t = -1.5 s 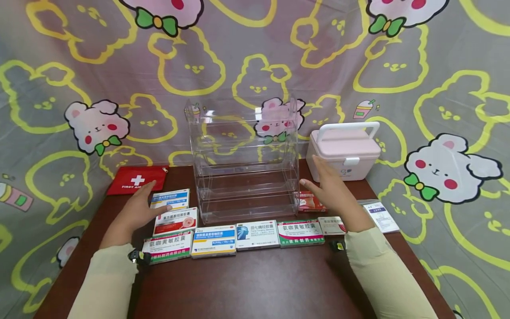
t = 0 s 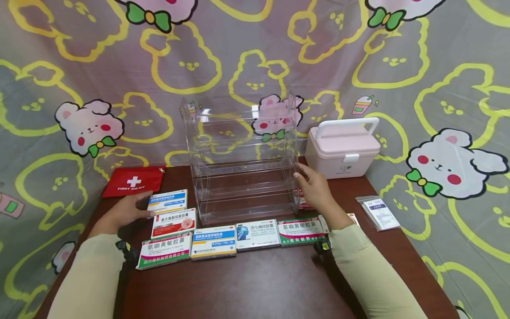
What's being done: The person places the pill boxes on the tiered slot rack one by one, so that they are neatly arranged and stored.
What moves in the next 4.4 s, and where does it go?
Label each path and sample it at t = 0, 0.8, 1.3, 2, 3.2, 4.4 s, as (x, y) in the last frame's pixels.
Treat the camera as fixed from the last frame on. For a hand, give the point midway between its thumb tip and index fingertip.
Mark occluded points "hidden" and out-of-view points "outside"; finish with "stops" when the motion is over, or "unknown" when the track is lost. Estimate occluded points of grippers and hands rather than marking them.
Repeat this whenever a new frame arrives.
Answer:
blue, white and yellow pill box: (168, 201) (168, 202) (169, 202) (165, 202) (159, 187) (190, 113)
left hand: (151, 204) (153, 204) (153, 205) (150, 202) (137, 187) (166, 120)

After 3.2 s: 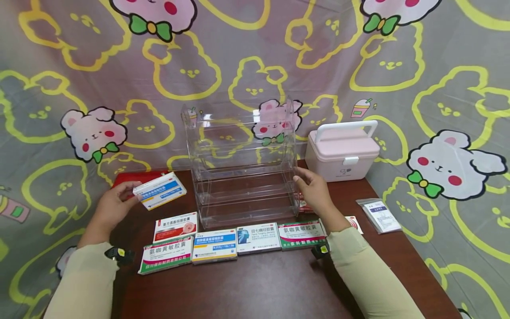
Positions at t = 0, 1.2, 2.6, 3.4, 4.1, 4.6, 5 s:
blue, white and yellow pill box: (160, 191) (188, 118) (248, 103) (258, 104) (264, 105) stops
left hand: (140, 191) (167, 125) (228, 98) (238, 96) (246, 95) (240, 95) (217, 111)

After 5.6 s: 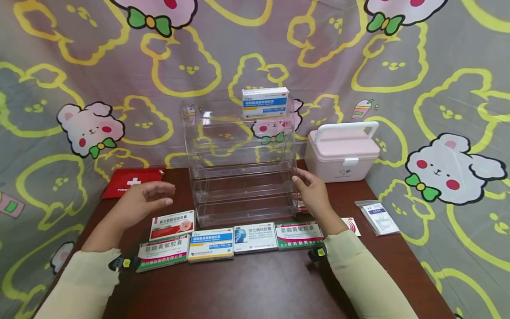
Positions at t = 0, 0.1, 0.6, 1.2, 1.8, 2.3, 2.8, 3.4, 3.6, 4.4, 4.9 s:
red and white pill box: (172, 225) (172, 225) (172, 225) (172, 227) (173, 229) (174, 226) (175, 224) (172, 221) (166, 213) (173, 177) (192, 121)
left hand: (173, 193) (168, 204) (156, 227) (156, 227) (156, 228) (157, 224) (155, 221) (150, 210) (143, 205) (143, 173) (163, 123)

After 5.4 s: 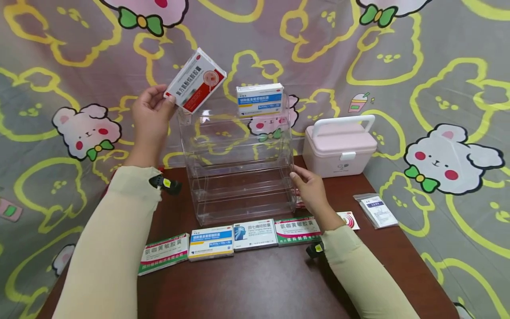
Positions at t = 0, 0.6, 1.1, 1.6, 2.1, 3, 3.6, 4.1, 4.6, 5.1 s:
red and white pill box: (195, 82) (200, 83) (203, 93) (204, 102) (205, 103) stops
left hand: (171, 92) (177, 88) (179, 90) (181, 91) (183, 92) (184, 95) (181, 94) (165, 116) (152, 176) (144, 225)

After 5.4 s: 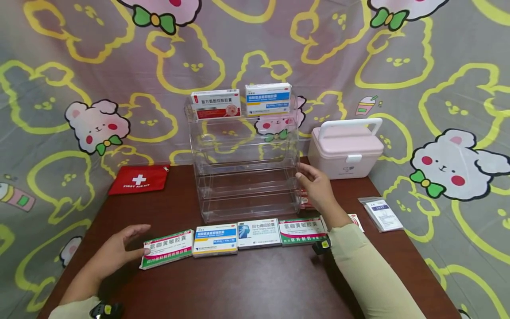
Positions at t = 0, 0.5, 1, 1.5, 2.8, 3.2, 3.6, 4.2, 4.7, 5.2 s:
green, pink and white pill box: (167, 249) (167, 249) (167, 249) (166, 247) (158, 230) (160, 225) (155, 213) (170, 175) (210, 138) (238, 123)
left hand: (150, 239) (151, 248) (152, 250) (151, 250) (138, 230) (139, 224) (132, 216) (147, 181) (184, 143) (215, 125)

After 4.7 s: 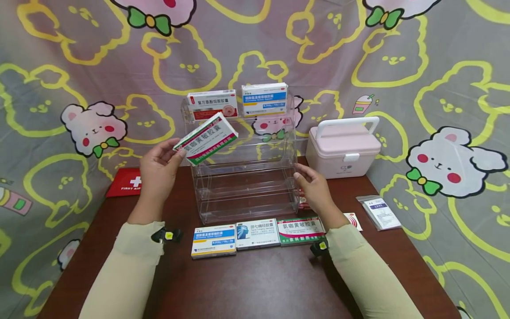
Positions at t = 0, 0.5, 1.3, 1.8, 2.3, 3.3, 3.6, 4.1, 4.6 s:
green, pink and white pill box: (207, 139) (235, 124) (249, 123) (259, 129) (265, 129) stops
left hand: (182, 144) (212, 126) (228, 121) (239, 122) (245, 122) (239, 126) (230, 159) (206, 217) (197, 234)

